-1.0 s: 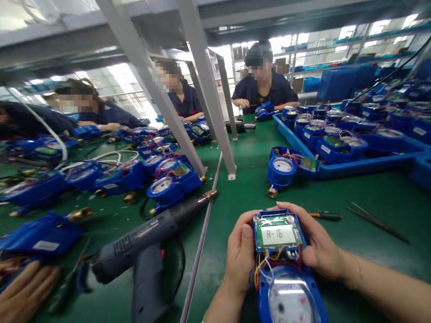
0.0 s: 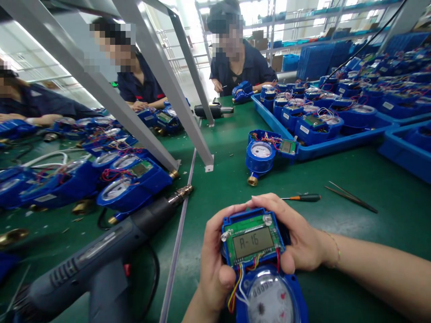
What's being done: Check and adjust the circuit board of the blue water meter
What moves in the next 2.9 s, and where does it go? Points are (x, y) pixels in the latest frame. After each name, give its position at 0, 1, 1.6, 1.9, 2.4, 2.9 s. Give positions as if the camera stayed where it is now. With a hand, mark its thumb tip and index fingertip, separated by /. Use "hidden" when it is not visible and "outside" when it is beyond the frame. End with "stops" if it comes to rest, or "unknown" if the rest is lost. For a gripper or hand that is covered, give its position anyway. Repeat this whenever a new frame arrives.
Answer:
blue water meter: (261, 276) (262, 275) (261, 275) (263, 273) (265, 269) (268, 281)
LCD circuit board in blue holder: (251, 240) (252, 241) (252, 241) (252, 240) (245, 243) (228, 236)
left hand: (222, 286)/(233, 214) (224, 281)/(234, 216) (224, 288)/(232, 217) (223, 306)/(229, 219) (255, 316)/(229, 224) (256, 294)/(216, 207)
right hand: (287, 289)/(253, 201) (288, 295)/(255, 202) (288, 288)/(254, 201) (287, 286)/(253, 202) (282, 256)/(246, 198) (276, 214)/(266, 186)

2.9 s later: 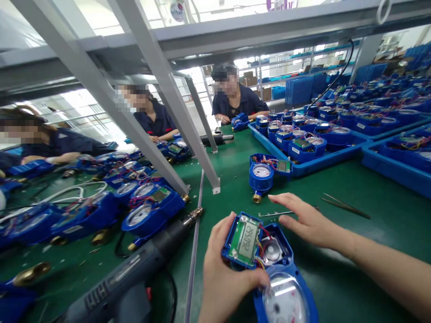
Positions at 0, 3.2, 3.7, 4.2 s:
blue water meter: (279, 274) (275, 263) stops
LCD circuit board in blue holder: (244, 240) (242, 256) (241, 255) (243, 259)
orange and black screwdriver: (281, 213) hidden hidden (285, 196)
left hand: (271, 286)/(232, 218) (271, 284)/(215, 235) (268, 284)/(216, 234) (256, 262)/(219, 231)

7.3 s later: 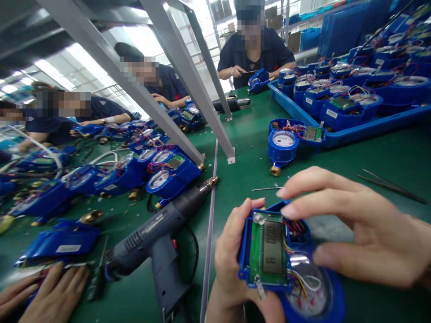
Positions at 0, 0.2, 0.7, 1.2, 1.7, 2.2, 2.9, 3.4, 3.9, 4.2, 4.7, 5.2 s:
blue water meter: (302, 265) (296, 273) (298, 284) (295, 274) (280, 273) (277, 269) (284, 255) (285, 247) (284, 245) (284, 245) (292, 265) (306, 302)
LCD circuit board in blue holder: (267, 249) (269, 257) (265, 259) (265, 239) (280, 234) (279, 234) (277, 228) (276, 225) (276, 224) (276, 224) (275, 235) (254, 242)
left hand: (262, 257)/(244, 206) (259, 257)/(211, 204) (249, 267)/(197, 207) (180, 284)/(208, 200) (197, 253)/(240, 200) (209, 242)/(253, 206) (215, 228)/(256, 207) (215, 224)/(255, 209) (215, 223)/(255, 210) (214, 219)/(256, 209) (278, 307)/(264, 207) (251, 306)/(244, 191)
right hand: (319, 276)/(289, 225) (295, 270)/(256, 206) (289, 278)/(246, 211) (279, 258)/(254, 201) (294, 249)/(280, 214) (293, 256)/(283, 214) (291, 265)/(290, 202) (290, 269)/(299, 203) (290, 266)/(298, 200) (290, 265)/(298, 200) (295, 273)/(292, 211) (279, 266)/(259, 210)

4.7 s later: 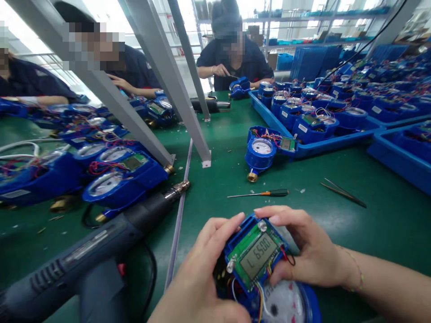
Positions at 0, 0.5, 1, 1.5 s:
blue water meter: (273, 287) outside (289, 322) (284, 311)
LCD circuit board in blue holder: (256, 254) (234, 266) (208, 274) (195, 272)
left hand: outside/(244, 221) outside/(223, 203) (123, 305)/(197, 218) (115, 274)/(208, 217)
right hand: (276, 297)/(275, 225) (261, 293)/(242, 227) (238, 253)/(226, 216) (267, 211)/(262, 191)

